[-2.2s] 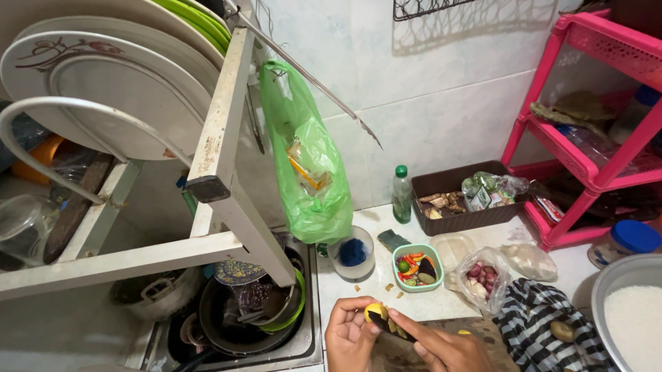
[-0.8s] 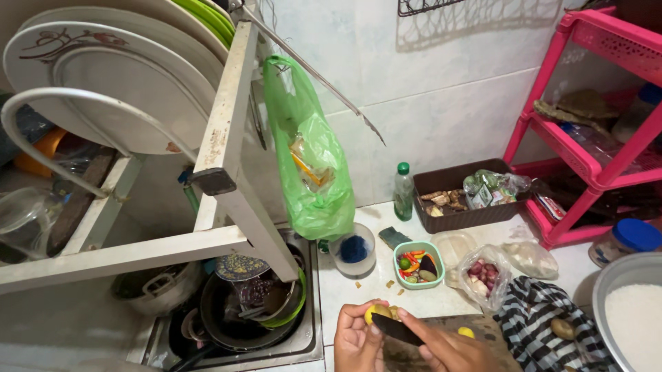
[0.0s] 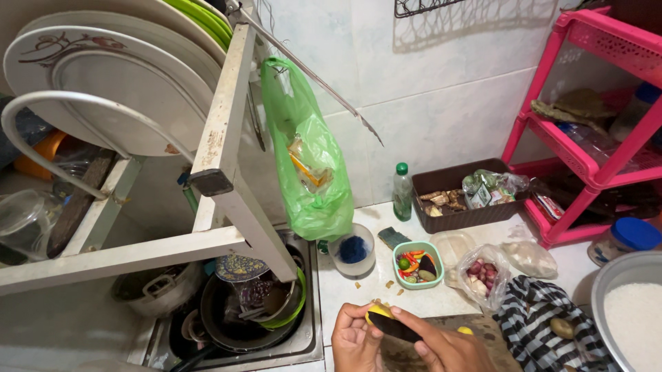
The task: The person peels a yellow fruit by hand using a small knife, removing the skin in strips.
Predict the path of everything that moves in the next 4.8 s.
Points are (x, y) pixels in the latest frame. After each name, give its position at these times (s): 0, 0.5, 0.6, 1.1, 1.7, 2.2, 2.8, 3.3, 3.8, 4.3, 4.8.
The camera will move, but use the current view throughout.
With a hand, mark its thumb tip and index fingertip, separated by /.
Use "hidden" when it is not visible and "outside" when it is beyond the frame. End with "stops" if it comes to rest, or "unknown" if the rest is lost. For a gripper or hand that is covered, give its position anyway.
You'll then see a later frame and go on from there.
small yellow potato: (379, 314) (384, 317) (384, 318) (389, 314) (386, 315) (388, 316) (378, 309) (385, 311) (397, 323) (375, 308) (377, 307)
small black knife: (394, 328) (398, 330) (400, 333) (396, 326) (399, 327) (402, 320) (398, 325) (401, 324) (402, 311) (403, 290) (392, 324)
left hand: (379, 326)/(369, 311) (378, 324)/(382, 309) (378, 324)/(382, 310) (391, 329)/(388, 300) (385, 330)/(379, 308) (390, 330)/(380, 308) (380, 318)/(371, 298) (385, 319)/(376, 302) (396, 324)/(390, 310) (376, 314)/(369, 295) (379, 316)/(368, 300)
right hand: (416, 343)/(403, 311) (422, 346)/(406, 312) (421, 347)/(406, 312) (418, 342)/(412, 311) (427, 347)/(405, 313) (421, 338)/(409, 307) (423, 345)/(408, 315) (423, 343)/(410, 311) (423, 324)/(410, 303) (439, 333)/(402, 292) (418, 343)/(400, 307)

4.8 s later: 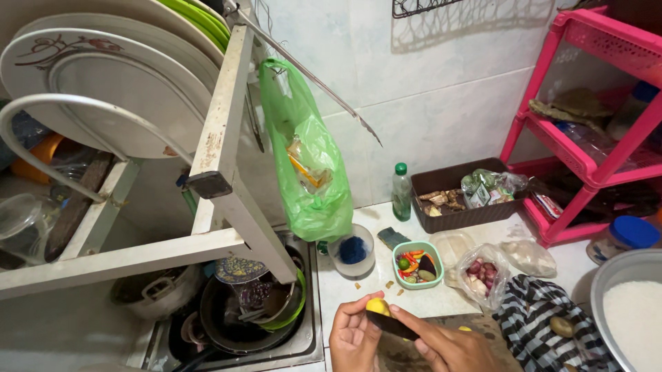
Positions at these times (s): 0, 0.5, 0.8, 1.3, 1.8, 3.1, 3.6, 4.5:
small black knife: (392, 325) (390, 324) (392, 318) (392, 323) (392, 322) (391, 306) (389, 325) (389, 320)
right hand: (418, 344)/(400, 308) (415, 344)/(394, 302) (412, 332)/(399, 301) (415, 340)/(402, 302) (415, 341)/(398, 303) (415, 328)/(397, 294) (414, 344)/(396, 312) (418, 341)/(395, 302)

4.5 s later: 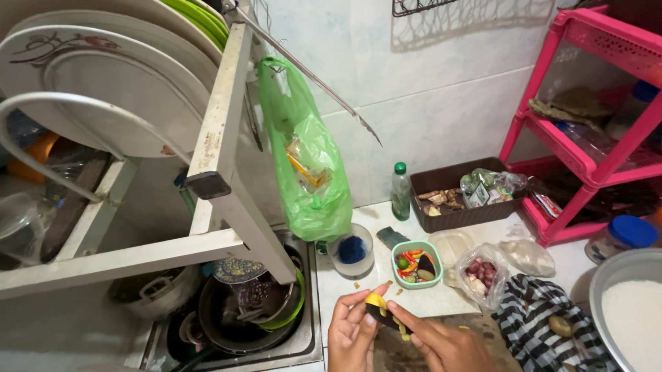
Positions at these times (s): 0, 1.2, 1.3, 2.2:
small yellow potato: (375, 304) (363, 307) (362, 307) (377, 316)
small black knife: (388, 319) (397, 289) (392, 289) (383, 308)
left hand: (373, 315)/(368, 296) (363, 311)/(356, 295) (362, 315)/(354, 299) (376, 320)/(368, 308)
right hand: (417, 341)/(394, 302) (419, 319)/(392, 282) (415, 321)/(393, 284) (400, 324)/(391, 302)

